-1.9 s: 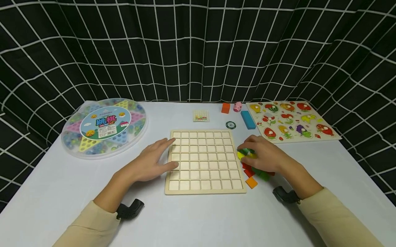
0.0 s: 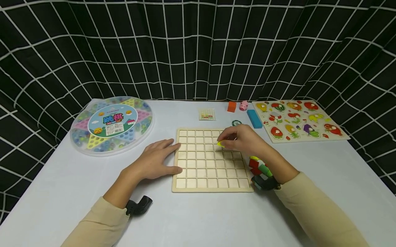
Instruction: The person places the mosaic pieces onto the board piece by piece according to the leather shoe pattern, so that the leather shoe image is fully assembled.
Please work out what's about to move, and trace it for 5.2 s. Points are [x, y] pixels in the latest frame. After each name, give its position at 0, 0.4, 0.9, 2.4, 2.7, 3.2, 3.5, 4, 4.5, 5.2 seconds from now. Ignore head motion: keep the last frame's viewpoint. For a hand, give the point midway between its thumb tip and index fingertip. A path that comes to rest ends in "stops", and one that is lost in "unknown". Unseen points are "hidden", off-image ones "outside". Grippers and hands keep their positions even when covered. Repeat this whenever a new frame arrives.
yellow quarter-circle tile: [220, 144] [201, 149] [191, 155] stops
yellow quarter-circle tile: [254, 158] [254, 158] [254, 158] [254, 158] [254, 158] [256, 157] [255, 156] [255, 156] [243, 146] [214, 150]
right hand: [224, 143] [205, 147] [195, 153] [232, 151] [248, 154] [258, 159] [257, 159] [257, 158] [245, 147] [216, 150]

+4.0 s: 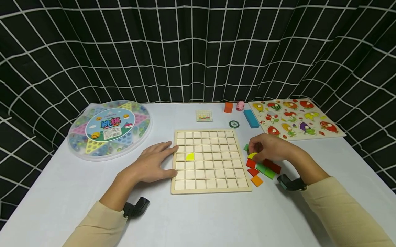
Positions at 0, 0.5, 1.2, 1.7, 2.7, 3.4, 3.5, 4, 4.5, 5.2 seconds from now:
yellow quarter-circle tile: [252, 155] [240, 146] [212, 151] [207, 156] stops
yellow square tile: [261, 156] [261, 156] [261, 156] [261, 156] [261, 156] [261, 156] [261, 156] [260, 154] [259, 154] [248, 146]
right hand: [254, 158] [241, 147] [214, 150] [209, 155] [215, 152] [245, 151] [249, 151] [262, 155] [262, 156] [248, 144]

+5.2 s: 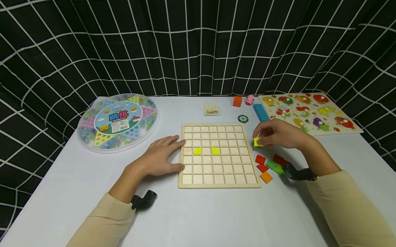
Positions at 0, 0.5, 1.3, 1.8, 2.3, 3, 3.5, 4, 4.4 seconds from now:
yellow square tile: [258, 142] [232, 141] [206, 158] [206, 160] stops
right hand: [258, 141] [234, 139] [208, 157] [208, 159] [209, 160] [216, 158] [241, 159] [263, 171] [269, 180]

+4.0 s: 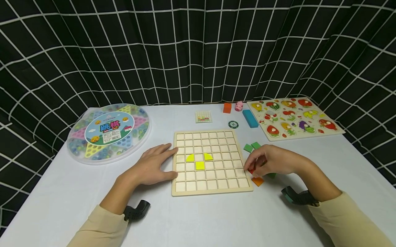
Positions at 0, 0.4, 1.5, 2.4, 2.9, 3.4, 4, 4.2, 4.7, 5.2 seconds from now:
orange square tile: [257, 180] [257, 180] [242, 161] [201, 156] [190, 165] stops
right hand: [253, 173] [259, 181] [244, 162] [203, 155] [192, 164] [192, 167] [195, 164] [199, 162] [221, 156] [247, 150]

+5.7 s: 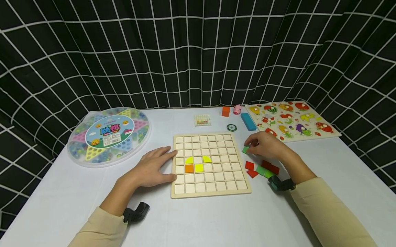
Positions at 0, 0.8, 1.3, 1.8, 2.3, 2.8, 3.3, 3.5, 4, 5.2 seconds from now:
green square tile: [246, 150] [242, 148] [226, 149] [201, 163] [190, 175] stops
right hand: [249, 149] [244, 146] [227, 146] [203, 161] [194, 173] [192, 177] [191, 179] [191, 179] [192, 178] [243, 161]

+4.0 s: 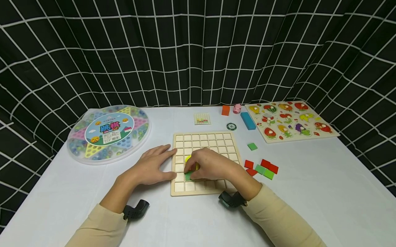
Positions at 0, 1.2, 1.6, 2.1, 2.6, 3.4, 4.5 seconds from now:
red square tile: [249, 164] [249, 164] [248, 163] [247, 162] [243, 157] [213, 160] [200, 176]
right hand: [192, 177] [243, 160] [248, 164] [248, 163] [244, 154] [214, 158] [201, 175]

